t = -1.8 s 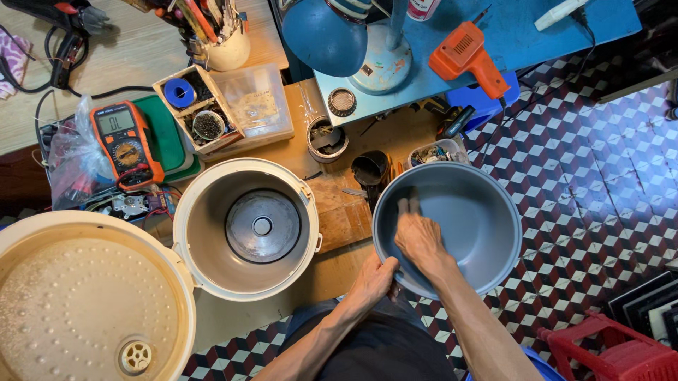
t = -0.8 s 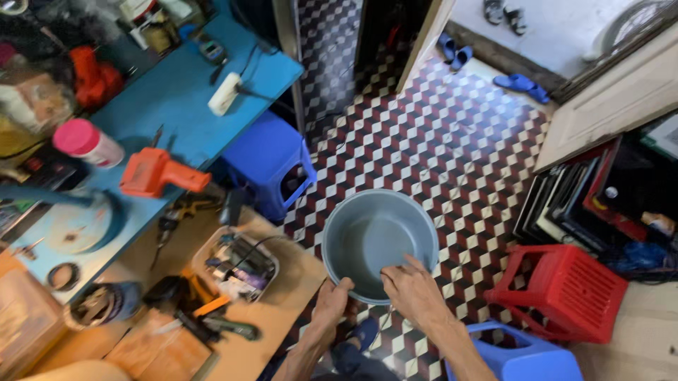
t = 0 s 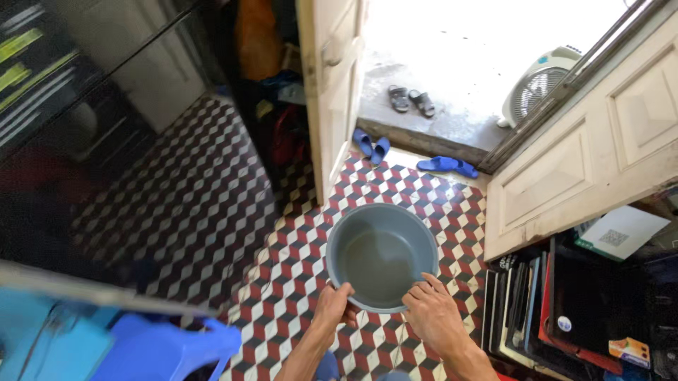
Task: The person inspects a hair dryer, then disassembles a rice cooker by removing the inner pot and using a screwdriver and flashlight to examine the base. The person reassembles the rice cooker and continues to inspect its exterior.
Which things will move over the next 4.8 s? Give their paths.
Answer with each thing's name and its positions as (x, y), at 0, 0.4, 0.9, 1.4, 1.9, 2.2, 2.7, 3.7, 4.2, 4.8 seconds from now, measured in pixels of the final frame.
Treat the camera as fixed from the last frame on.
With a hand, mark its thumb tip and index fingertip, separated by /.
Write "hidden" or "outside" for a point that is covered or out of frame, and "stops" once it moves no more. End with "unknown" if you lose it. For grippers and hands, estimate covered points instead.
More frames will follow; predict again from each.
grey metal inner pot: (381, 257) (447, 162) (452, 76) outside outside outside outside outside (400, 15) (369, 82)
left hand: (350, 288)/(356, 300) (416, 182)/(410, 185) (433, 90)/(428, 97) (428, 0)/(403, 5) (396, 59)/(376, 71) (393, 55)/(374, 72) (393, 46)/(376, 64) (388, 50)/(372, 68) (389, 41)/(373, 54) (376, 92)/(359, 119)
right hand: (406, 312)/(407, 303) (453, 201)/(456, 196) (452, 107)/(452, 106) (425, 12)/(426, 16) outside outside outside outside (418, 2)/(406, 8) (367, 62)/(366, 71)

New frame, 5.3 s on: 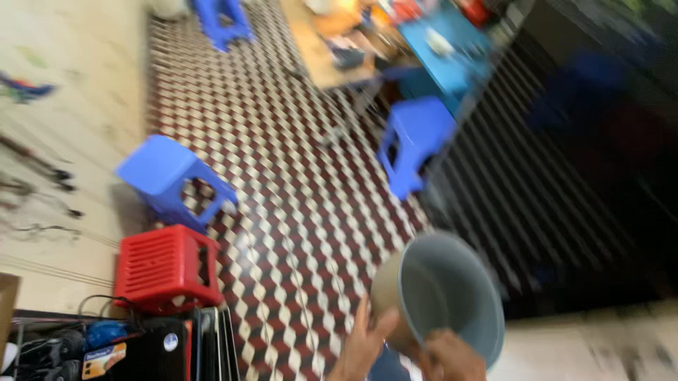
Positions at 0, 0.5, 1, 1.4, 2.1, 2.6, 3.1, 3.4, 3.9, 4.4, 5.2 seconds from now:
grey metal inner pot: (439, 301) (336, 167) (267, 98) (262, 70) (256, 17) (277, 14) (290, 13) (290, 17) (289, 21) (289, 19) (281, 7)
left hand: (390, 311)/(369, 288) (314, 187)/(301, 196) (262, 127)/(256, 132) (256, 94)/(253, 99) (250, 30)/(255, 36) (266, 21)/(269, 27) (283, 20)/(286, 26) (282, 24)/(285, 30) (281, 27)/(282, 34) (281, 25)/(282, 33) (271, 15)/(273, 22)
right hand: (416, 348)/(425, 345) (325, 200)/(326, 198) (262, 104)/(255, 99) (266, 66)/(265, 59) outside outside/(296, 0) (328, 12)/(332, 14) (328, 22)/(330, 27) (322, 25)/(327, 30) (317, 21)/(324, 24) (316, 28)/(318, 32)

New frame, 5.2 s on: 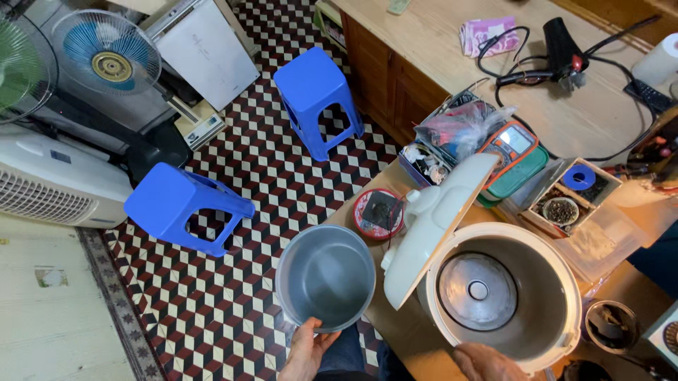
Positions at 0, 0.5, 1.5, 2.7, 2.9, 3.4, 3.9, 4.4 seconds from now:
grey metal inner pot: (325, 277) (330, 180) (420, 45) (428, 44) stops
white rice cooker with hinged lid: (498, 296) (498, 296) (498, 296) (501, 346) (502, 342) (505, 339) (503, 324) (480, 348)
left hand: (319, 315)/(323, 313) (319, 213)/(326, 217) (403, 67)/(402, 74) (314, 162)/(311, 171) (329, 171)/(329, 175) (418, 275)/(431, 268) (574, 360)/(549, 335) (520, 288)/(479, 317)
right hand: (456, 351)/(455, 341) (378, 309)/(380, 303) (366, 329)/(386, 338) outside outside outside outside outside

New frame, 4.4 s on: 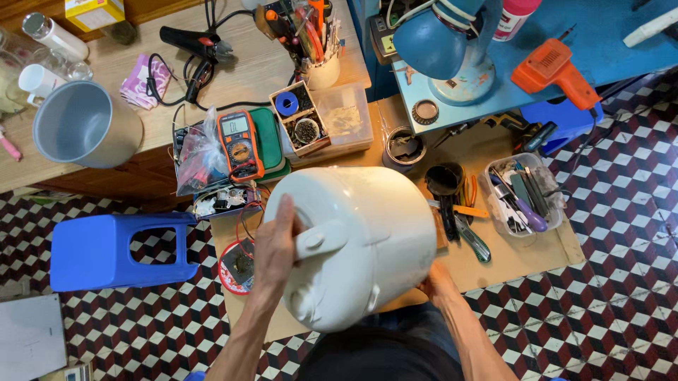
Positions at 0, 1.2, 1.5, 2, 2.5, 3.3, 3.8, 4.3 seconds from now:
white rice cooker with hinged lid: (351, 243) (407, 222) (373, 197) (357, 182) (344, 185) (358, 174) (358, 177) (363, 183)
left hand: (283, 204)/(304, 241) (314, 210)/(337, 202) (297, 177)/(321, 171) (290, 155)/(308, 150) (272, 185)/(293, 178) (317, 210)/(300, 204) (333, 218)/(299, 204) (345, 221)/(305, 206)
right hand: (414, 246)/(402, 252) (461, 181)/(452, 178) (419, 166)/(420, 160) (396, 156)/(409, 149) (373, 175)/(389, 155) (397, 149)/(401, 134) (495, 184)/(490, 179) (557, 210)/(555, 210)

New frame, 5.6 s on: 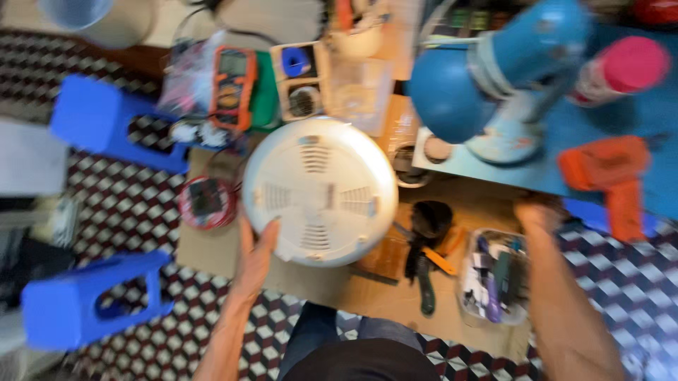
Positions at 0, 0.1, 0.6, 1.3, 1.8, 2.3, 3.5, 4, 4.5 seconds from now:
white rice cooker with hinged lid: (319, 192) (326, 186) (326, 177) (322, 173) (326, 185) (326, 192) stops
purple-handled screwdriver: (493, 297) (493, 297) (493, 297) (493, 297) (493, 297) (496, 286) (272, 189) (185, 254) (163, 249)
left hand: (274, 224)/(256, 198) (274, 220)/(250, 198) (272, 218)/(246, 192) (272, 214)/(246, 183) (282, 232)/(256, 197) (285, 233)/(260, 200) (290, 211)/(283, 184) (213, 254)/(212, 245) (189, 254)/(194, 246)
right hand: (520, 188)/(535, 179) (509, 193)/(522, 186) (494, 213)/(509, 211) (482, 242)/(514, 239) (526, 259)/(531, 255) (492, 291)/(509, 286) outside outside (392, 57)/outside

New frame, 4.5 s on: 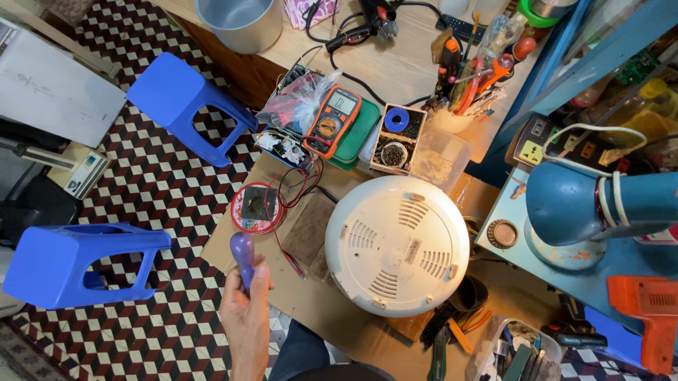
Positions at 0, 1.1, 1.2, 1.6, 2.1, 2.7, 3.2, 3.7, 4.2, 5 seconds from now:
white rice cooker with hinged lid: (396, 246) (402, 261) (403, 261) (404, 263) (404, 262) (405, 262) (407, 270) (408, 272) (404, 274) (378, 267)
purple-handled screwdriver: (245, 260) (326, 246) (325, 247) (319, 248) (319, 248) (318, 248) (313, 252) (315, 250) (322, 247) (295, 252)
black flashlight with orange rim: hidden (389, 358) (384, 360) (380, 362) (390, 354) (484, 318) (520, 369) (456, 374) outside (389, 344)
left hand: (262, 270)/(264, 263) (344, 266)/(331, 254) (342, 266)/(330, 255) (338, 269)/(325, 256) (339, 268)/(327, 256) (339, 269)/(324, 257) (335, 272)/(317, 262) (336, 270)/(317, 262) (343, 269)/(327, 254) (302, 264)/(296, 258)
right hand: (544, 188)/(579, 130) (366, 348)/(413, 336) (361, 352)/(405, 335) (353, 359)/(398, 335) (364, 354)/(409, 327) (455, 311)/(514, 298) (492, 349)/(554, 351) (428, 364)/(483, 358) outside/(453, 370) (369, 344)/(413, 325)

